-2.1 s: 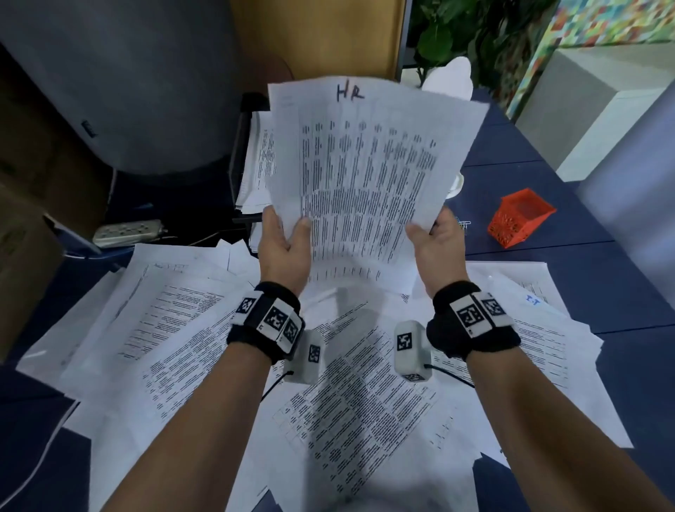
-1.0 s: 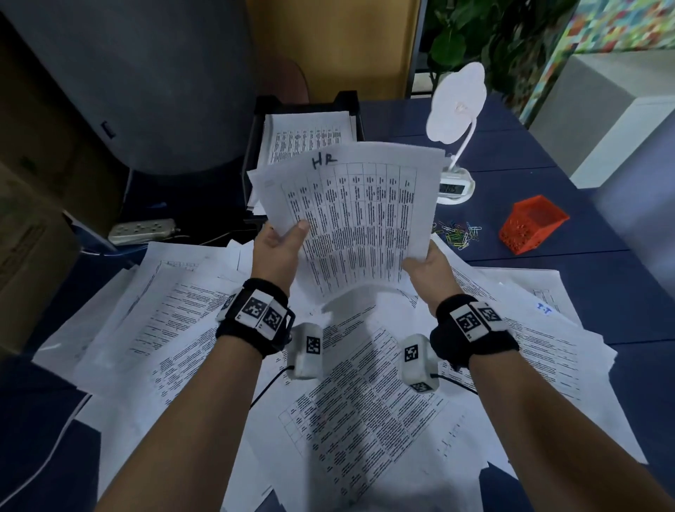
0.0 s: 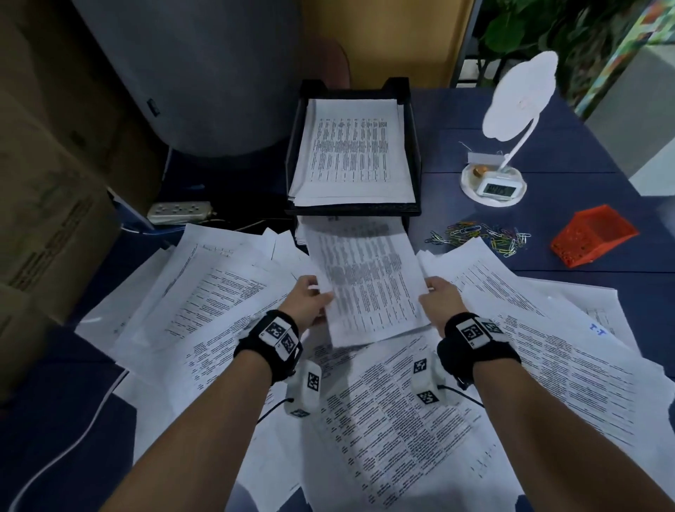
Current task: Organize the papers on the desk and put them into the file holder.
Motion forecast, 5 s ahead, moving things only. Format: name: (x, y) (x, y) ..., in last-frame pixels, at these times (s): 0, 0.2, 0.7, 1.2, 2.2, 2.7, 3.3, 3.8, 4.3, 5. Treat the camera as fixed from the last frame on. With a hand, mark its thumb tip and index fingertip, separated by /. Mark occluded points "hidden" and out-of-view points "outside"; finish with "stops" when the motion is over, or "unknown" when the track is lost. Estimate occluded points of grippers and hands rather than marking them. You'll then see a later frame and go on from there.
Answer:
paper stack marked HR: (364, 277) (360, 260) (351, 230) (352, 228) stops
bunch of printed sheets: (395, 417) (395, 417) (395, 417) (395, 417) (395, 417) (398, 416) (370, 377) (364, 333) (374, 201) (358, 191)
left hand: (335, 292)/(322, 283) (327, 300)/(321, 296) (302, 237)/(302, 218) (303, 234)/(302, 229) (367, 328)/(357, 325) (392, 360)/(383, 349) (360, 333)/(360, 311) (339, 288)/(343, 289) (323, 218)/(315, 197) (331, 172)/(318, 160)
right hand: (429, 300)/(415, 288) (420, 279)/(410, 265) (408, 236)/(402, 227) (399, 232)/(395, 240) (471, 328)/(468, 310) (468, 347)/(477, 317) (455, 343)/(476, 319) (428, 308)/(469, 294) (440, 220)/(441, 216) (428, 257)/(426, 250)

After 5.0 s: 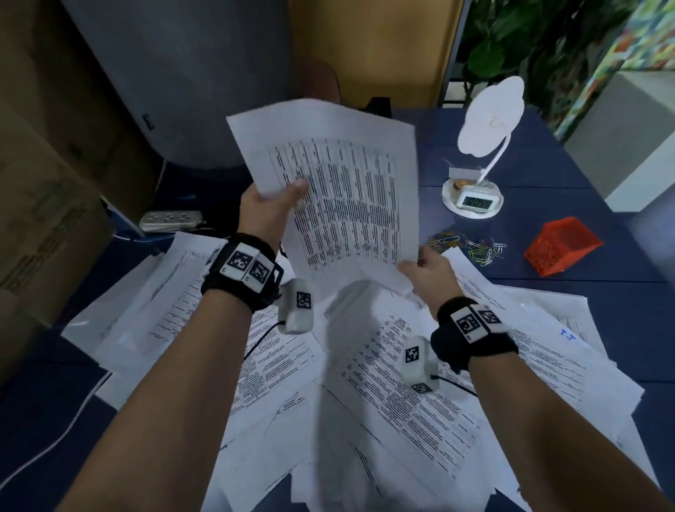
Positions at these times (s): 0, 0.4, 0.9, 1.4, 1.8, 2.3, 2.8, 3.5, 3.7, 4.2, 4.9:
bunch of printed sheets: (335, 201) (349, 155) (333, 145) (340, 160) stops
bunch of printed sheets: (548, 369) (548, 369) (548, 369) (548, 369) (548, 369) (548, 369) (516, 367) (446, 354) (440, 387) (429, 398) (399, 213)
left hand: (306, 181)/(296, 171) (290, 199)/(271, 189) (290, 196)/(289, 159) (297, 194)/(295, 184) (313, 224)/(307, 210) (371, 321)/(374, 311) (435, 329)/(423, 296) (384, 274)/(389, 280) (354, 286)/(348, 293) (358, 310)/(358, 314) (344, 214)/(327, 204)
right hand: (401, 262)/(399, 256) (391, 233)/(387, 229) (385, 197)/(385, 185) (385, 192)/(383, 192) (422, 263)/(422, 265) (438, 331)/(446, 312) (447, 334)/(483, 311) (463, 304)/(457, 297) (446, 337)/(444, 341) (437, 340)/(440, 336) (463, 210)/(461, 194)

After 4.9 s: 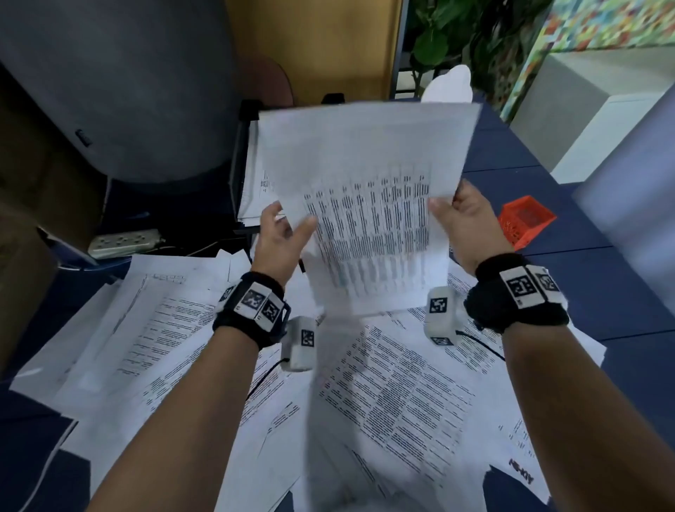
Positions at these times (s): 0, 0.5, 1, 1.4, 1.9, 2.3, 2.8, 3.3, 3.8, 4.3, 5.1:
bunch of printed sheets: (367, 211) (346, 229) (328, 213) (307, 165) (292, 124) (301, 165) stops
bunch of printed sheets: (395, 399) (395, 399) (395, 399) (395, 399) (395, 399) (395, 399) (395, 399) (384, 387) (393, 381) (380, 378) (349, 210)
left hand: (312, 219)/(293, 210) (301, 239)/(293, 222) (275, 190)/(262, 174) (240, 134)/(226, 133) (257, 205)/(246, 190) (262, 202)/(247, 185) (265, 225)/(257, 218) (328, 328)/(318, 319) (335, 313)/(334, 315) (310, 324)/(301, 298) (297, 214)/(288, 197)
right hand: (430, 203)/(425, 186) (386, 243)/(388, 217) (374, 225)/(375, 194) (369, 233)/(369, 224) (354, 197)/(354, 182) (354, 199)/(355, 186) (370, 215)/(369, 214) (395, 327)/(395, 319) (399, 321)/(403, 322) (389, 314)/(401, 307) (398, 192)/(403, 179)

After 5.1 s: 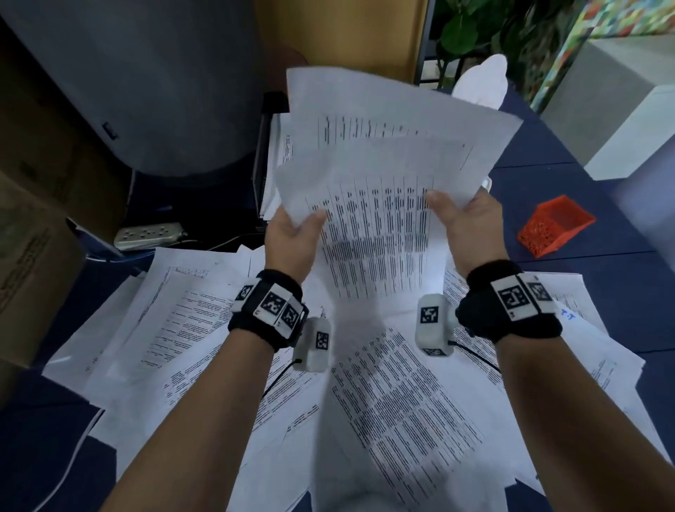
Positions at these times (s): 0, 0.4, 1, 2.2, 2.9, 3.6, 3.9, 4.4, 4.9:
bunch of printed sheets: (378, 211) (376, 220) (355, 186) (322, 158) stops
printed sheets marked ADMIN: (211, 375) (211, 375) (211, 375) (211, 375) (211, 375) (225, 396) (241, 375) (200, 279) (219, 277)
left hand: (322, 213)/(314, 195) (328, 210)/(308, 190) (306, 183)/(288, 178) (303, 207)/(281, 208) (273, 288)/(269, 264) (254, 350)/(239, 320) (283, 316)/(280, 305) (247, 250)/(239, 232) (258, 257)/(253, 249)
right hand: (430, 193)/(435, 178) (418, 215)/(431, 189) (415, 247)/(409, 233) (370, 193)/(375, 196) (361, 299)/(358, 292) (356, 342)/(349, 306) (314, 317)/(327, 297) (342, 258)/(341, 255) (347, 276)/(346, 266)

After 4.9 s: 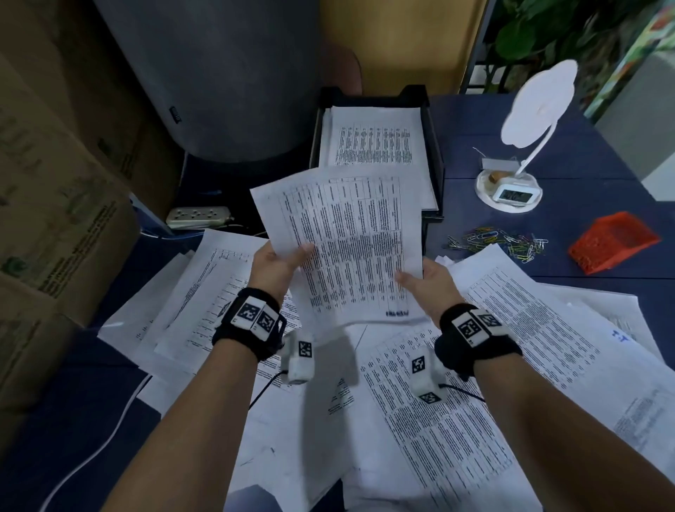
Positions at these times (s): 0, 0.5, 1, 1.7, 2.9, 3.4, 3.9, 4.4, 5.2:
printed sheets marked ADMIN: (346, 248) (371, 307) (382, 256) (377, 228) (379, 234) stops
bunch of printed sheets: (432, 417) (432, 417) (432, 417) (432, 417) (432, 417) (431, 406) (438, 411) (405, 362) (429, 370)
bunch of printed sheets: (216, 322) (216, 322) (216, 322) (216, 322) (216, 322) (299, 321) (366, 317) (392, 393) (392, 393)
left hand: (312, 245)/(308, 237) (342, 299)/(330, 296) (337, 288)/(320, 276) (333, 237)/(325, 233) (331, 327)/(351, 298) (359, 287)/(362, 281) (354, 264)/(334, 243) (363, 298)/(343, 311) (348, 301)/(354, 305)
right hand: (395, 272)/(394, 263) (428, 326)/(420, 324) (428, 269)/(422, 267) (419, 239)/(419, 233) (413, 325)/(412, 308) (406, 329)/(399, 308) (417, 302)/(413, 290) (441, 324)/(444, 306) (467, 321)/(471, 314)

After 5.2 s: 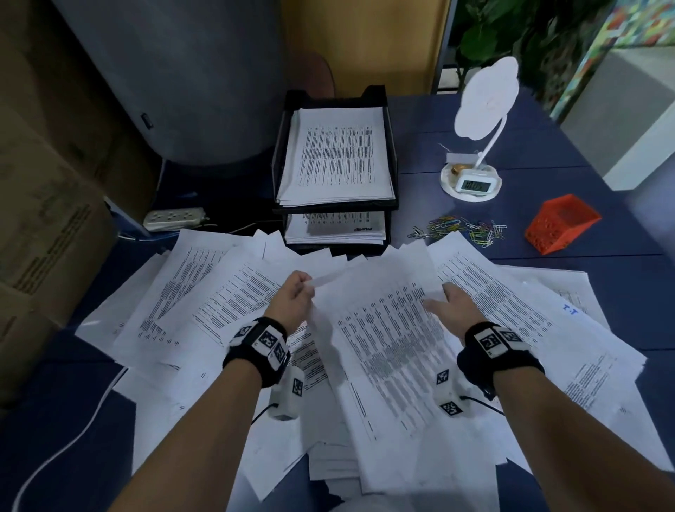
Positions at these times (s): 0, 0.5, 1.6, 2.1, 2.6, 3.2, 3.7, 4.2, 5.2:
bunch of printed sheets: (390, 348) (369, 257) (343, 194) (347, 115) (324, 99) (330, 135) stops
bunch of printed sheets: (308, 359) (308, 359) (308, 359) (308, 359) (308, 359) (308, 359) (317, 311) (321, 319) (302, 214)
left hand: (311, 287)/(316, 289) (317, 242)/(310, 244) (305, 184)/(301, 173) (314, 183)/(291, 187) (285, 187)/(289, 183) (294, 195)/(288, 198) (306, 299)/(290, 283) (311, 329)/(295, 293) (288, 246)/(284, 236)
right hand: (425, 300)/(430, 295) (421, 236)/(416, 222) (393, 232)/(398, 213) (388, 189)/(391, 187) (385, 169)/(384, 154) (387, 190)/(388, 189) (384, 282)/(385, 272) (387, 308)/(397, 281) (389, 234)/(402, 229)

